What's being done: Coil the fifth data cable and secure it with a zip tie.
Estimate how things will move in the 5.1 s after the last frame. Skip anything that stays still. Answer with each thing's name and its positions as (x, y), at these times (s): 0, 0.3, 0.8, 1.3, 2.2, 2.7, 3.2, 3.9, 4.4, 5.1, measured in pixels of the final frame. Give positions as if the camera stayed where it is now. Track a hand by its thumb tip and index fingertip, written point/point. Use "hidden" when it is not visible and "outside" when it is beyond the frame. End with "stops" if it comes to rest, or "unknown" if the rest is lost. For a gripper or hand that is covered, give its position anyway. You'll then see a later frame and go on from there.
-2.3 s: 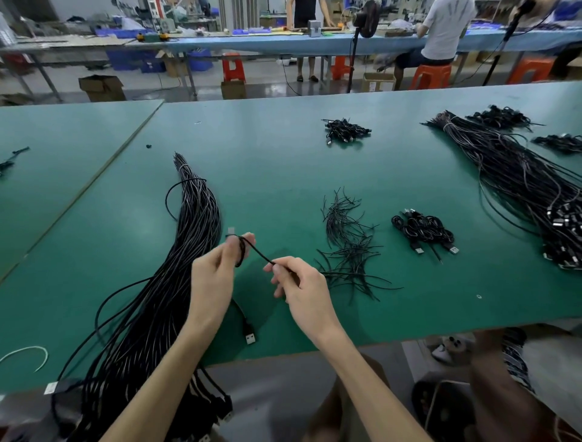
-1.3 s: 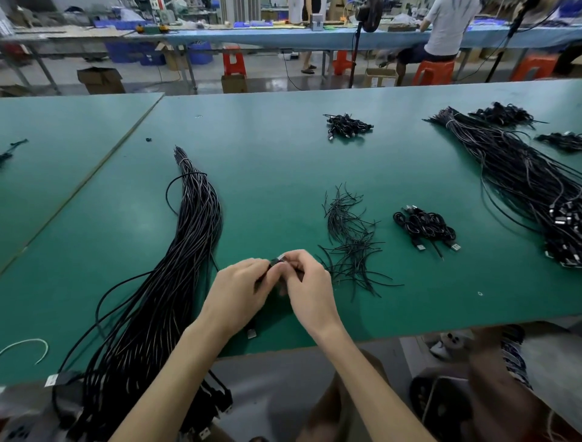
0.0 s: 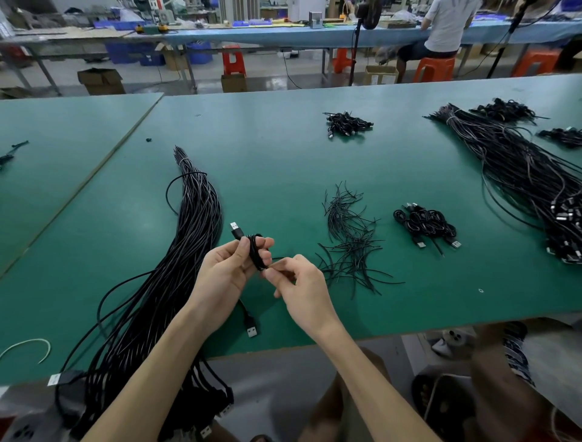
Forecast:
black USB data cable: (255, 252) (256, 252) (255, 254) (258, 256) (261, 259) (261, 258) (262, 256) (260, 255) (264, 261) (252, 257)
left hand: (247, 240)/(265, 244) (254, 250)/(263, 248) (244, 234)/(265, 249) (245, 234)/(251, 256) (255, 239)/(258, 266) (264, 250)/(264, 267) (263, 252)/(268, 261) (267, 262)/(273, 258) (261, 263)/(267, 263) (250, 253)/(257, 257)
right hand: (268, 269)/(266, 269) (268, 270)/(273, 248) (268, 275)/(269, 251) (265, 278)/(264, 248) (276, 267)/(274, 266) (268, 267)/(269, 252) (273, 269)/(269, 264) (273, 268)/(264, 268) (268, 271)/(263, 264) (300, 248)/(303, 242)

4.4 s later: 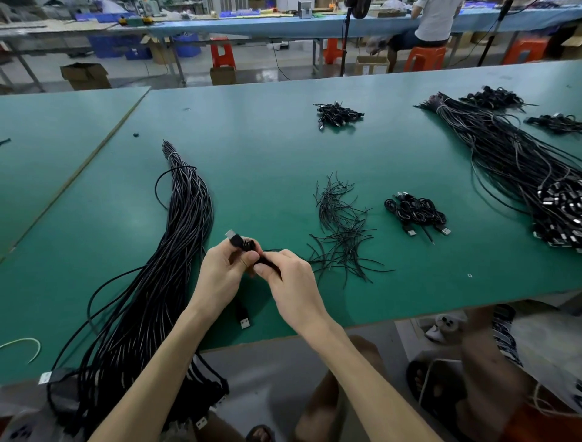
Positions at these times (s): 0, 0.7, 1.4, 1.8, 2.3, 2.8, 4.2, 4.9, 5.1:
black USB data cable: (255, 252) (243, 248) (244, 247) (243, 247) (234, 241) (238, 241) (248, 247) stops
thin black twist tie: (274, 250) (274, 250) (282, 242) (288, 230) (242, 250) (242, 230) (245, 249) hidden hidden
left hand: (252, 254)/(259, 254) (241, 244)/(248, 248) (243, 245)/(250, 249) (241, 244)/(248, 248) (230, 239)/(236, 238) (234, 235)/(240, 237) (243, 239)/(251, 243) stops
right hand: (259, 262)/(254, 255) (290, 238)/(293, 232) (303, 240)/(298, 237) (302, 228)/(301, 232) (245, 254)/(244, 257) (238, 249)/(261, 232) (240, 256)/(253, 238) (243, 254)/(246, 256) (245, 254)/(247, 258)

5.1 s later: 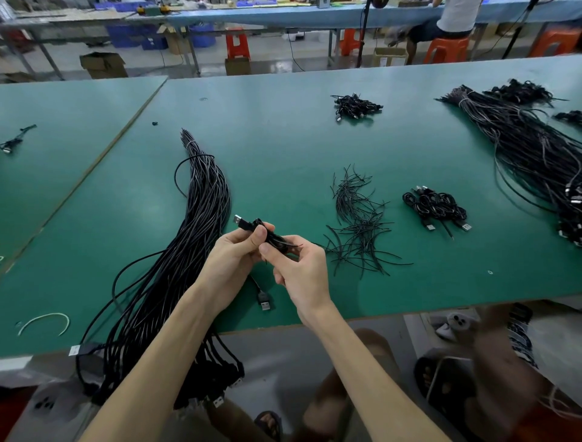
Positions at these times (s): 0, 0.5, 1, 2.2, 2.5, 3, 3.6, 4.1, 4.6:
black USB data cable: (270, 237) (286, 231) (295, 231) (291, 231) (290, 230) (286, 229) (284, 230) (281, 228) (286, 232)
left hand: (264, 230)/(273, 233) (275, 235)/(279, 230) (281, 237)/(278, 248) (281, 243)/(280, 242) (282, 241)/(279, 252) (281, 236)/(282, 255) (280, 237)/(273, 253) (277, 236)/(271, 255) (281, 239)/(278, 258)
right hand: (264, 244)/(266, 248) (282, 239)/(282, 244) (289, 240)/(292, 251) (288, 241)/(291, 251) (287, 242)/(295, 245) (290, 240)/(287, 239) (291, 238)/(286, 248) (293, 232)/(293, 240) (294, 236)/(299, 248)

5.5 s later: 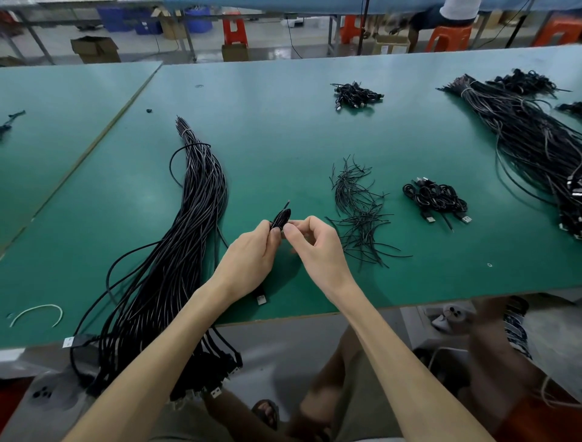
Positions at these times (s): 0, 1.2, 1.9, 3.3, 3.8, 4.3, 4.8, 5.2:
left hand: (276, 226)/(267, 246) (286, 230)/(274, 256) (277, 230)/(271, 249) (276, 233)/(271, 244) (269, 239)/(265, 243) (271, 233)/(268, 244) (273, 232)/(277, 236) (276, 230)/(285, 239)
right hand: (286, 226)/(286, 237) (281, 227)/(290, 245) (281, 230)/(295, 222) (283, 229)/(285, 222) (279, 226)/(280, 240) (279, 226)/(285, 244) stops

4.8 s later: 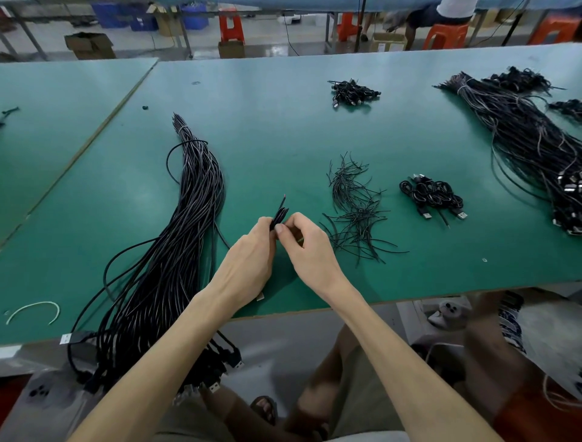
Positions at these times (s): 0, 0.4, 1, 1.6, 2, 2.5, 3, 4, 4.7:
black USB data cable: (278, 218) (277, 219) (276, 223) (273, 231) (276, 223) (265, 241) (278, 229) stops
left hand: (272, 229)/(276, 234) (275, 228)/(284, 237) (276, 228)/(278, 225) (248, 204)/(275, 216) (278, 233)/(283, 219) (272, 223)/(277, 239) (276, 239)/(283, 218) (275, 229)/(279, 221) (259, 226)/(273, 214)
right hand: (279, 226)/(282, 241) (280, 226)/(286, 238) (283, 225)/(286, 239) (281, 230)/(288, 243) (286, 226)/(288, 239) (276, 234)/(279, 244) (289, 221)/(290, 239) (286, 226)/(289, 241) (287, 224)/(295, 240)

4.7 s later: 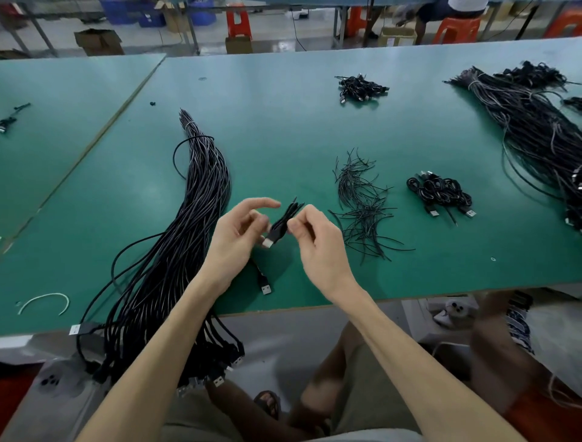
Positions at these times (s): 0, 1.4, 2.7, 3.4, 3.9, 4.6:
black USB data cable: (282, 224) (282, 227) (283, 226) (286, 228) (277, 196) (415, 190)
left hand: (265, 222)/(278, 210) (283, 228)/(286, 230) (281, 223)/(281, 237) (286, 230)/(292, 240) (276, 197)/(283, 210) (404, 191)/(403, 198)
right hand: (293, 220)/(301, 236) (288, 227)/(300, 238) (284, 224)/(287, 216) (290, 221)/(289, 224) (290, 218)/(283, 223) (283, 235)/(279, 233)

